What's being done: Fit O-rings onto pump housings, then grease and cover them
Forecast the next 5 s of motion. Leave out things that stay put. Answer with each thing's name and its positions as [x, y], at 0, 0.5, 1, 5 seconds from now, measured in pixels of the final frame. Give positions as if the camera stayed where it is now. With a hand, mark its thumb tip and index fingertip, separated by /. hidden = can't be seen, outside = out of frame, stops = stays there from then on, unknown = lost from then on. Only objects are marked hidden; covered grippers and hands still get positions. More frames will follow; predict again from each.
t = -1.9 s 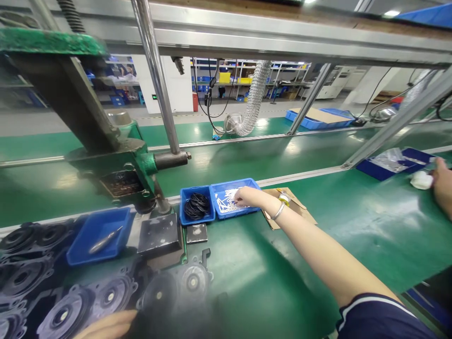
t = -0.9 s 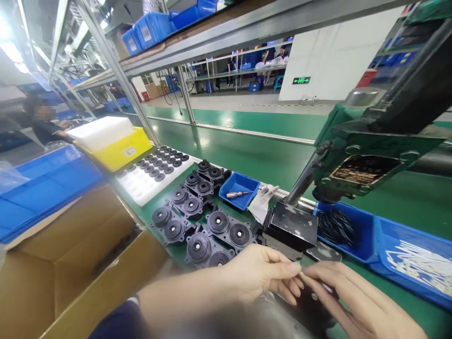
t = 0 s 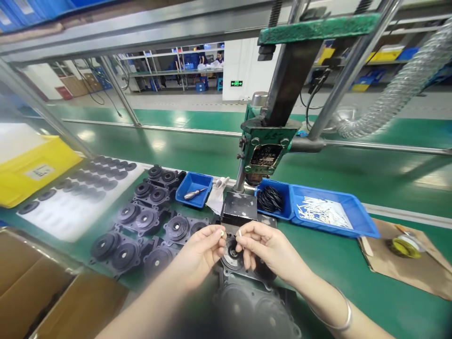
left hand: [223, 231]/[223, 230] [227, 234]/[226, 238] [230, 236]/[228, 241] unknown
right hand: [239, 238]/[238, 238] [242, 237]/[240, 238] [242, 238]/[238, 240] [342, 210]/[335, 214]

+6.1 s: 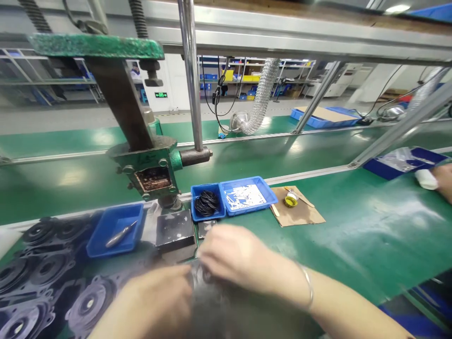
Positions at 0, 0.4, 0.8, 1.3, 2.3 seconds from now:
small white pin: hidden hidden hidden [236, 193] [174, 274]
left hand: [180, 291]/[183, 277] [196, 277]/[190, 294] [178, 276]/[186, 272] [170, 281]/[172, 273] [171, 281]/[172, 277]
right hand: [207, 247]/[207, 247] [198, 287]/[193, 285] [236, 197]/[239, 195] [234, 192]/[234, 194] [176, 275]/[170, 279]

